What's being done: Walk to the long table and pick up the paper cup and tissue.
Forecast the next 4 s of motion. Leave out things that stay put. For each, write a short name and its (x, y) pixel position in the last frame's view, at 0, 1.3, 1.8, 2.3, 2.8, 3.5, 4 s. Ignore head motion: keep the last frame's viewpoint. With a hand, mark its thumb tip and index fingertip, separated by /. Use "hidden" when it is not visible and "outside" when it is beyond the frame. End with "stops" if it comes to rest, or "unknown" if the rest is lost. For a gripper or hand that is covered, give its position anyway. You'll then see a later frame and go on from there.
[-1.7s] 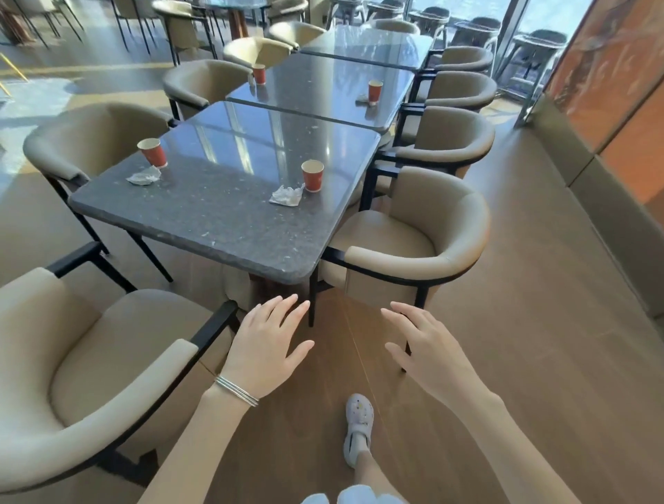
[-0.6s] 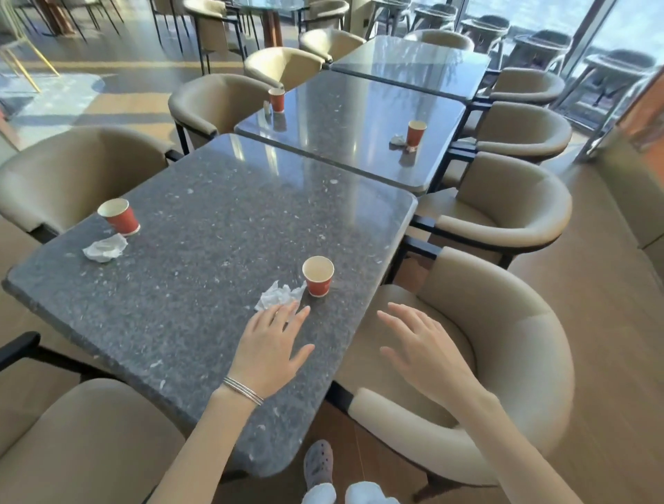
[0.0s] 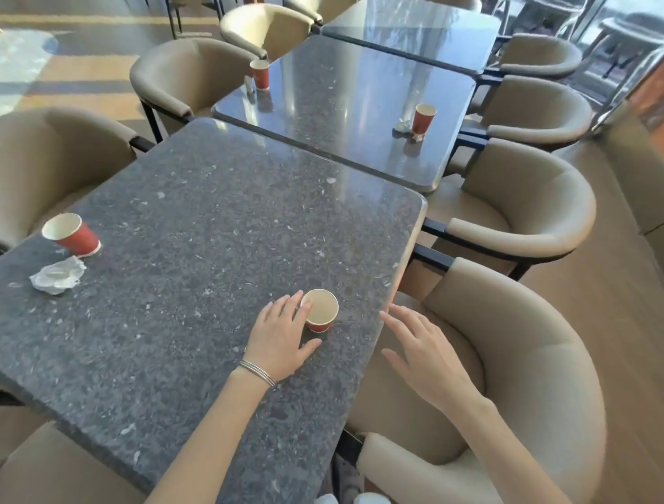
red paper cup: (321, 311) (329, 332) (304, 382) (284, 419) (234, 451) (159, 455) (169, 415)
left hand: (314, 350)/(303, 309) (337, 344)/(331, 307) (311, 421)/(303, 371) (294, 434)/(285, 385) (240, 471)/(243, 419) (154, 489)/(166, 430) (172, 441)/(179, 385)
right hand: (387, 356)/(383, 316) (385, 349)/(377, 312) (365, 372)/(353, 333) (347, 397)/(328, 356) (305, 421)/(289, 379) (227, 457)/(223, 407) (242, 417)/(233, 368)

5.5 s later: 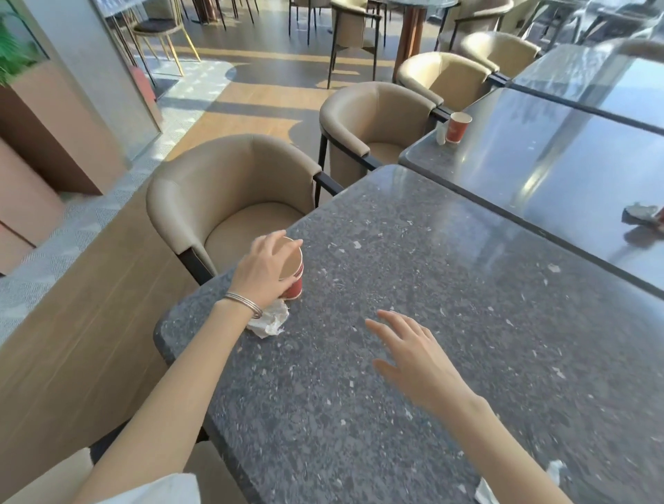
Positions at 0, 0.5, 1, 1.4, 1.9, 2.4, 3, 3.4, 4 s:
red paper cup: (290, 260) (296, 283) (351, 361) (399, 474) outside outside stops
red paper cup: (293, 287) (296, 299) (356, 380) hidden hidden hidden outside stops
crumpled white tissue: (269, 320) (269, 320) (269, 320) (269, 320) (269, 320) (269, 320) (269, 320) (269, 319) (423, 401)
left hand: (294, 276)/(296, 241) (297, 295)/(303, 266) (359, 384)/(367, 343) outside/(421, 473) outside outside/(351, 465) (269, 400)/(261, 385) (271, 402)/(263, 381) (363, 433)/(356, 414)
right hand: (370, 354)/(364, 310) (373, 347)/(368, 310) (436, 416)/(432, 371) outside/(492, 486) outside outside/(461, 467) (298, 362)/(289, 336) (286, 348)/(278, 327) (441, 451)/(431, 425)

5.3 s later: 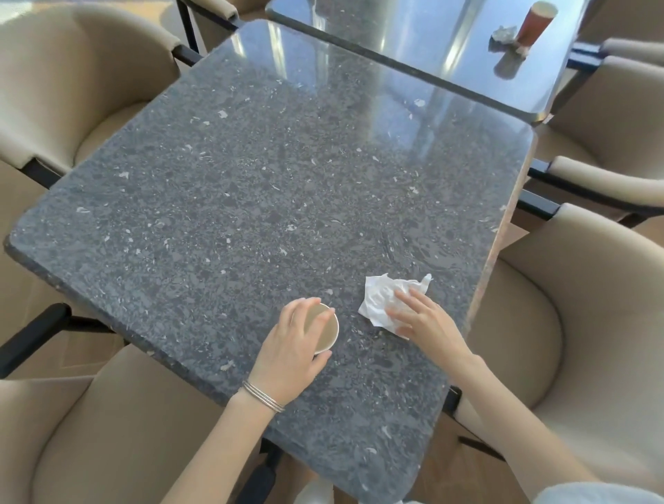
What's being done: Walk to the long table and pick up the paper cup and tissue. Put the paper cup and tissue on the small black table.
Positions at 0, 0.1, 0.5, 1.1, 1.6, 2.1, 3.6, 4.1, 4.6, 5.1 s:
red paper cup: (325, 328) (331, 330) (332, 332) (456, 389) outside hidden hidden hidden hidden hidden
crumpled white tissue: (384, 299) (383, 302) (375, 306) (540, 437) outside hidden hidden hidden hidden hidden
crumpled white tissue: (411, 290) (410, 293) (407, 297) (535, 461) outside hidden hidden hidden hidden hidden
left hand: (326, 357)/(327, 314) (334, 358)/(338, 313) (330, 357)/(347, 315) (441, 413)/(490, 394) outside unknown
right hand: (404, 338)/(393, 319) (399, 343)/(390, 322) (379, 339)/(372, 320) (542, 469)/(542, 450) outside unknown

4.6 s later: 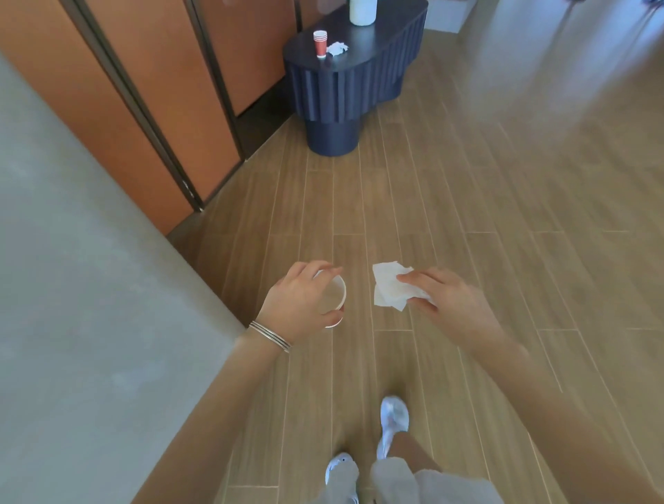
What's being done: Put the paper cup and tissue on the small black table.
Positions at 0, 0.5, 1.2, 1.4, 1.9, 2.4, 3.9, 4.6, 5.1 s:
red paper cup: (331, 296) (363, 166) (354, 91) (349, 63) (342, 35) (338, 13) (323, 35) stops
red paper cup: hidden (368, 177) (358, 96) (352, 67) (345, 38) (342, 15) hidden hidden hidden
crumpled white tissue: (394, 285) (413, 147) (389, 76) (377, 45) (367, 27) (358, 9) (333, 33) (337, 12) (337, 12)
crumpled white tissue: (396, 300) (414, 163) (391, 89) (379, 59) (368, 38) (360, 18) hidden hidden hidden
left hand: (341, 307)/(342, 263) (374, 169)/(369, 145) (362, 90)/(358, 75) (355, 61)/(353, 47) (348, 33)/(344, 21) (344, 10)/(340, 2) (327, 34)/(323, 28) (325, 12)/(320, 8) outside/(312, 1)
right hand: (417, 303)/(400, 282) (428, 159)/(417, 148) (399, 86)/(391, 77) (387, 58)/(380, 48) (375, 37)/(369, 30) (366, 18)/(361, 12) (339, 36)/(334, 34) (340, 5)/(335, 3) (336, 6)/(327, 0)

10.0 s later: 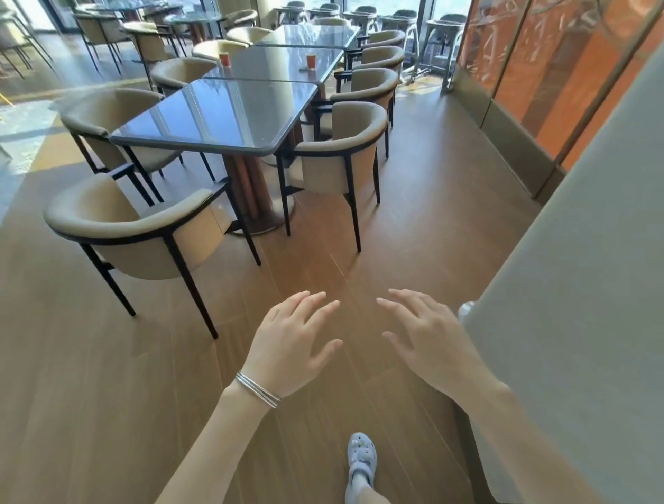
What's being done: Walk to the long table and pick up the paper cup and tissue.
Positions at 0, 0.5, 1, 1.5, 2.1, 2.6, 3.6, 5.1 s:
left hand: (337, 340)/(333, 307) (370, 199)/(365, 187) (393, 121)/(392, 115) (417, 96)/(415, 92) (433, 70)/(428, 68) (420, 41)/(415, 40) (384, 33)/(376, 36) (314, 69)/(304, 65)
right hand: (388, 336)/(382, 302) (401, 206)/(399, 179) (421, 130)/(422, 110) (436, 110)/(437, 95) (448, 75)/(446, 62) (434, 40)/(433, 31) (397, 28)/(391, 23) (315, 54)/(308, 48)

